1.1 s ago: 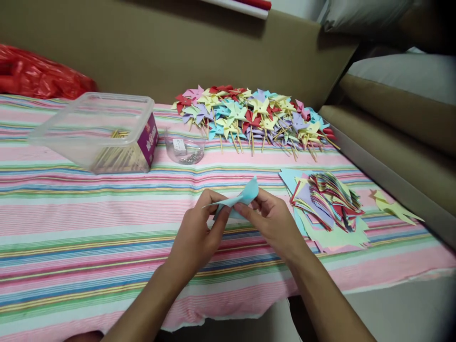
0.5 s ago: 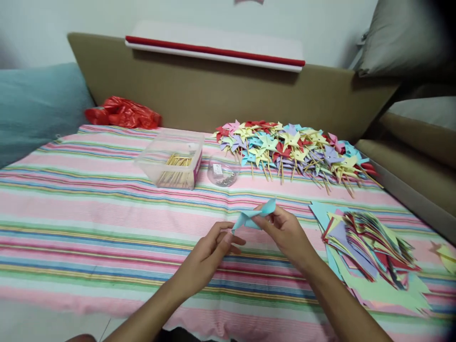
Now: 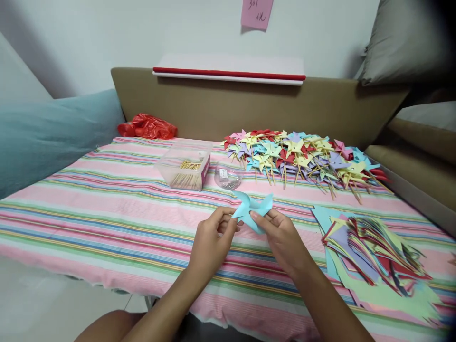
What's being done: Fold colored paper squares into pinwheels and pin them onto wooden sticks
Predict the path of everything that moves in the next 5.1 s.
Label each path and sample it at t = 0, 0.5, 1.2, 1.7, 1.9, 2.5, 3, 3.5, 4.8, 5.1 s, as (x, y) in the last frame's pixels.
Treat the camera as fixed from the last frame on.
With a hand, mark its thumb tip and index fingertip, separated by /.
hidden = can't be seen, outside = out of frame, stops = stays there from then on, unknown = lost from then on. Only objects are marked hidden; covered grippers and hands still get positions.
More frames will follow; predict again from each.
light blue paper pinwheel: (250, 209) (258, 198) (276, 190) (277, 189) (278, 189) (278, 194) (273, 211) (270, 214) (274, 202) (271, 211)
thin wooden stick: hidden hidden hidden hidden (192, 127) (244, 197) (254, 202) (250, 202) (245, 197) (248, 203)
left hand: (238, 218)/(240, 215) (239, 210)/(239, 200) unknown
right hand: (252, 210)/(247, 202) (261, 197)/(258, 192) (282, 186)/(272, 183) (284, 185)/(272, 183) (283, 186)/(274, 183) (279, 194)/(278, 201) (277, 207)/(274, 210) (273, 211)/(273, 210) (276, 202)/(269, 197) (270, 210)/(268, 209)

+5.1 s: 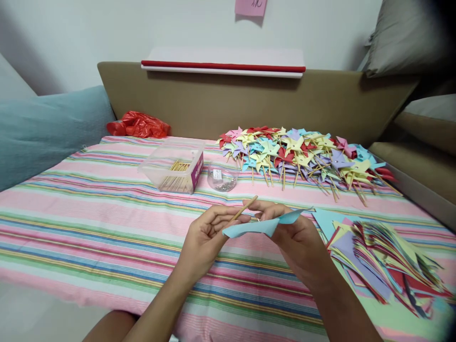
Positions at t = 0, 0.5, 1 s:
light blue paper pinwheel: (265, 224) (277, 207) (272, 205)
thin wooden stick: (239, 214) (226, 213) (214, 206)
left hand: (242, 224)/(241, 212) (229, 210)/(231, 211) (223, 216)/(223, 202)
right hand: (263, 224)/(262, 223) (276, 209)/(270, 205) (272, 208)/(267, 211)

